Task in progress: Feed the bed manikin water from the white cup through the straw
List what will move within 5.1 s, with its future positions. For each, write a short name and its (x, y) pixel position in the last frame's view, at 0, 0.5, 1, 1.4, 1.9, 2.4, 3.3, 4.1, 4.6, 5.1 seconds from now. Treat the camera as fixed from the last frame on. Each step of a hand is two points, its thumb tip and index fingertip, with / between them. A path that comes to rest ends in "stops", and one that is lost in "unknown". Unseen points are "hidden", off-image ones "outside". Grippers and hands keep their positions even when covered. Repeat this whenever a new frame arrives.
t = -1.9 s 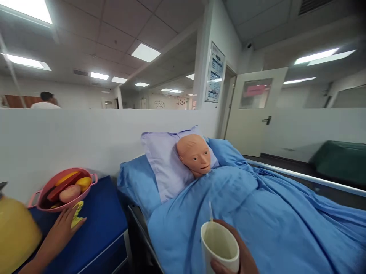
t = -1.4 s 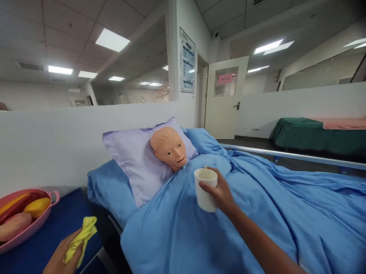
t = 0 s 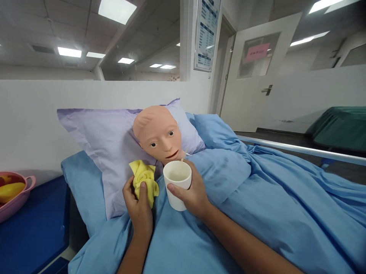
white cup with straw: (178, 185) (173, 189) (174, 192) (175, 191) (172, 194) stops
left hand: (142, 181)/(133, 176) (142, 183)/(134, 179) (141, 185)/(134, 180) (141, 186)/(134, 180) (141, 186)/(135, 180) (141, 186)/(136, 180) (141, 186)/(137, 181) (142, 187)/(137, 182) stops
right hand: (166, 183)/(174, 166) (163, 187)/(169, 170) (166, 183)/(169, 171) (169, 181)/(170, 172) (165, 187)/(167, 175) (166, 186)/(166, 174) (165, 187)/(165, 173) (168, 183)/(167, 170) (169, 184)/(167, 171) (170, 181)/(169, 167)

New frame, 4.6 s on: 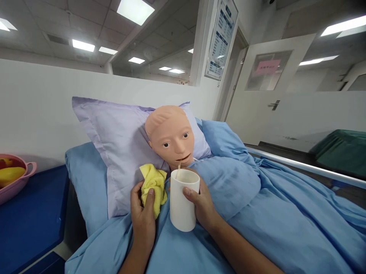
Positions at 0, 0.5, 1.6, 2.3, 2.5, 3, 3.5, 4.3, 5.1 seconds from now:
yellow cloth: (153, 186) (153, 187) (158, 183) (192, 146) (188, 151) (189, 159) (182, 167) (181, 173) (184, 164)
white cup with straw: (184, 199) (183, 199) (183, 201) (208, 181) (213, 176) (210, 179) stops
left hand: (150, 187)/(144, 182) (150, 187)/(145, 182) (164, 190)/(152, 176) (195, 167)/(204, 157) (193, 170)/(200, 161) (189, 174)/(202, 165) (187, 182)/(196, 176) (184, 186)/(191, 178) (186, 175)/(197, 167)
right hand: (182, 188)/(178, 174) (183, 185)/(179, 170) (183, 190)/(183, 172) (215, 167)/(214, 161) (221, 162)/(220, 157) (216, 162)/(215, 158) (214, 162)/(214, 159) (212, 162)/(212, 159) (209, 163)/(210, 158)

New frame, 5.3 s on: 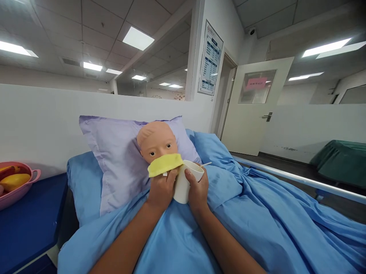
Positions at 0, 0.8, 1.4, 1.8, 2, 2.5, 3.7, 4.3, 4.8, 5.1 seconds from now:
yellow cloth: (165, 164) (163, 169) (143, 187) (141, 188) stops
white cup with straw: (186, 182) (186, 181) (171, 194) (165, 200) (164, 200) (164, 200) (166, 200) (168, 210) (174, 203) (173, 205)
left hand: (173, 175)/(178, 167) (168, 181)/(177, 174) (145, 192)/(142, 185) (143, 191)/(138, 188) (143, 191)/(138, 188) (143, 190)/(139, 188) (143, 192)/(140, 189) (141, 191)/(139, 188) stops
right hand: (186, 168)/(191, 165) (186, 168)/(190, 166) (167, 186)/(173, 173) (162, 193)/(162, 181) (162, 192)/(162, 182) (161, 190)/(161, 181) (168, 187)/(165, 178) (172, 198)/(163, 185) (177, 185)/(167, 183) (178, 187)/(168, 183)

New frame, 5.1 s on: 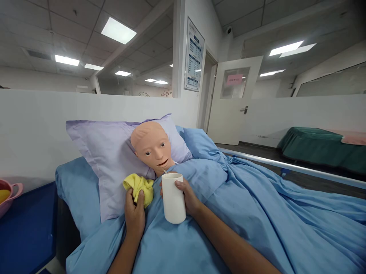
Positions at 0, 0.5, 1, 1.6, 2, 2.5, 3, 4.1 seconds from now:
yellow cloth: (139, 188) (141, 188) (140, 188) (146, 186) (160, 164) (166, 171) (171, 164) (167, 169)
white cup with straw: (173, 198) (177, 197) (175, 198) (176, 200) (185, 191) stops
left hand: (142, 189)/(137, 186) (142, 190)/(138, 188) (142, 190)/(139, 188) (157, 193)/(148, 184) (165, 174)/(168, 170) (164, 182)/(173, 172) (170, 174)/(177, 167) (167, 180)/(173, 174)
right hand: (176, 182)/(167, 179) (179, 183)/(172, 176) (176, 187)/(169, 181) (176, 189)/(171, 179) (190, 178)/(186, 170) stops

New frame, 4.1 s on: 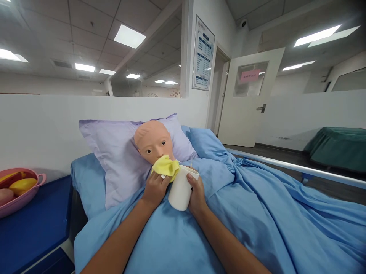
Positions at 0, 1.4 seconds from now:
yellow cloth: (166, 167) (4, 240)
white cup with straw: (183, 188) (64, 220)
left hand: (166, 177)/(172, 172) outside/(5, 232)
right hand: (186, 174)/(185, 168) (62, 210)/(83, 190)

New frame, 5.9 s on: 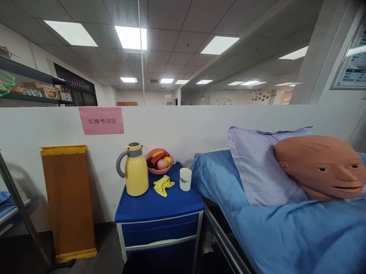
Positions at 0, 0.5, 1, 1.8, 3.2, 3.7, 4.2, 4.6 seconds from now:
yellow thermos jug: (136, 171) (136, 171) (136, 171) (133, 173) (115, 205) (131, 202) (145, 203) (153, 204)
white cup with straw: (185, 179) (184, 178) (183, 178) (198, 232) outside outside outside outside

